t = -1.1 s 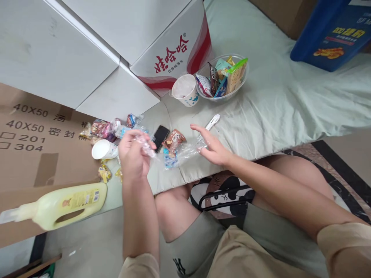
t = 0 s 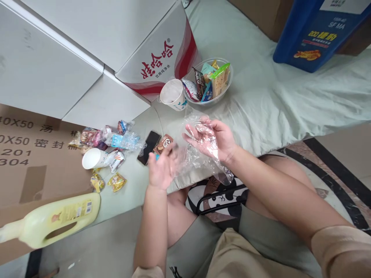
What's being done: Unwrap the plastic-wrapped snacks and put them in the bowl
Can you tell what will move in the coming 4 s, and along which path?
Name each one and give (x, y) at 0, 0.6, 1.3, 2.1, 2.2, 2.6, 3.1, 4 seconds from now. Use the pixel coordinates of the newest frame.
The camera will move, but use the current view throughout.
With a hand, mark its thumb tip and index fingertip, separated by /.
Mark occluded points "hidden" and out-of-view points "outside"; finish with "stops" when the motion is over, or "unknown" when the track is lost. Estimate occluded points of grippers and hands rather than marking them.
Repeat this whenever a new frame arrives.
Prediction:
clear plastic wrap sheet: (200, 151) (188, 154) (170, 150) (172, 153) (173, 151) (171, 159) (179, 177) (172, 171)
left hand: (154, 149)/(172, 146) (146, 149)/(149, 137) (149, 155)/(129, 146) (148, 156)/(143, 150) (151, 156)/(145, 148) (143, 160)/(146, 162) (165, 155)/(166, 158) (132, 154)/(145, 148)
right hand: (205, 128)/(209, 126) (199, 131)/(208, 132) (192, 135)/(198, 123) (200, 142)/(192, 133) (199, 141)/(194, 134) (197, 143)/(201, 141) (183, 158)/(183, 156) (181, 174)/(188, 174)

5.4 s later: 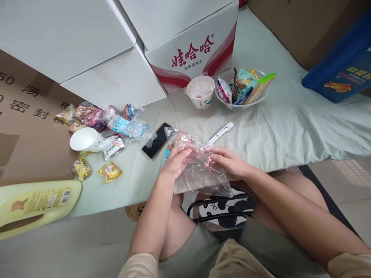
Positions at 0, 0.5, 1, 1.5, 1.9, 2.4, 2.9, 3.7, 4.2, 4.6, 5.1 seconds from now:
clear plastic wrap sheet: (198, 162) (199, 162) (198, 161) (200, 162) (199, 162) (200, 162) (200, 162) (205, 169) (206, 161) (199, 157) (202, 156)
left hand: (194, 149)/(193, 149) (198, 152)/(197, 150) (199, 153)/(199, 152) (201, 154)/(201, 153) (200, 154)/(200, 153) (200, 154)/(200, 153) (201, 154)/(200, 153) (204, 160)/(207, 158) (208, 153)/(206, 153) unknown
right hand: (206, 157)/(200, 158) (205, 156)/(202, 162) (204, 160)/(203, 165) (204, 159)/(208, 169) (204, 159)/(212, 168) (204, 160)/(213, 169) (204, 160)/(210, 169) (207, 174)/(208, 177) (210, 158)/(206, 160) (220, 149)/(219, 156) (212, 153)/(215, 132)

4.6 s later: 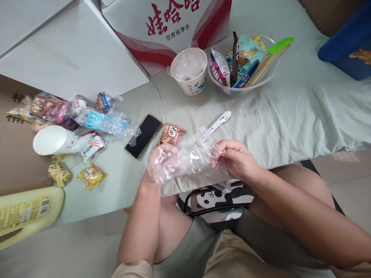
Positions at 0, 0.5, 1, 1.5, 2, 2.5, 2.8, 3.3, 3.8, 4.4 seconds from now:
clear plastic wrap sheet: (190, 161) (193, 158) (196, 152) (194, 147) (211, 121) (188, 64) hidden hidden hidden hidden
clear bowl of snacks: (242, 63) (242, 63) (242, 63) (242, 63) (242, 63) (242, 63) (242, 63) (242, 63) (273, 34) hidden
right hand: (215, 150)/(214, 157) (205, 154)/(208, 126) (209, 145)/(206, 148) (211, 145)/(207, 129) (235, 121)/(221, 120) (222, 124)/(219, 130) (210, 127)/(211, 133) (247, 117)/(237, 110) (267, 60)/(267, 62) (253, 55)/(255, 47)

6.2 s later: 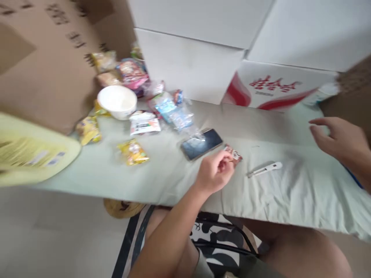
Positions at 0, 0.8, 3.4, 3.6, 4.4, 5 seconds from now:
empty white paper cup: (118, 102) (105, 82) hidden hidden (239, 109) (216, 118)
pink plastic bowl: hidden hidden (236, 46) (250, 70) (283, 124) (283, 124)
left hand: (231, 165)/(232, 164) (216, 165)/(218, 167) (163, 139)/(161, 149) (169, 139)/(167, 149) (185, 137)/(182, 146) (178, 137)/(174, 148)
right hand: (306, 128)/(299, 125) (111, 103)/(95, 96) (261, 40)/(234, 66) unknown

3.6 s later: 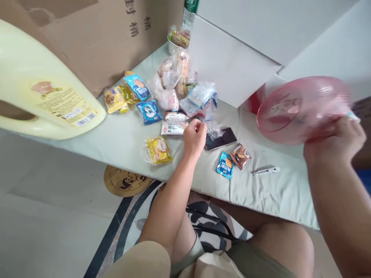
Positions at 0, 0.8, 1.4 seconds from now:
empty white paper cup: hidden (267, 113) (254, 115)
pink plastic bowl: (287, 83) (290, 136) (290, 136)
plastic-wrapped blue snack: (201, 94) (201, 94) (211, 96)
left hand: (203, 124)/(201, 132) (216, 126)/(214, 133) (210, 124)/(208, 133)

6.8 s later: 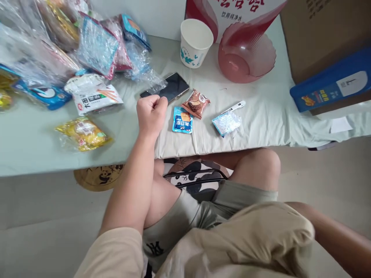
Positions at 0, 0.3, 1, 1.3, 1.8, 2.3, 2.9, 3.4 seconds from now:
plastic-wrapped blue snack: (227, 124) (227, 124) (231, 111) (226, 111) (214, 98) (217, 104) (221, 111) (217, 113)
white utility knife: (232, 109) (232, 109) (245, 98) (243, 106) (233, 101) (239, 102) (251, 102) (251, 102)
left hand: (164, 100)/(154, 113) (182, 99)/(170, 113) (219, 118)/(232, 111) (219, 120)/(229, 110) (219, 106)/(212, 86) (217, 110)/(213, 93) (226, 114)/(225, 109) (199, 94)/(198, 89)

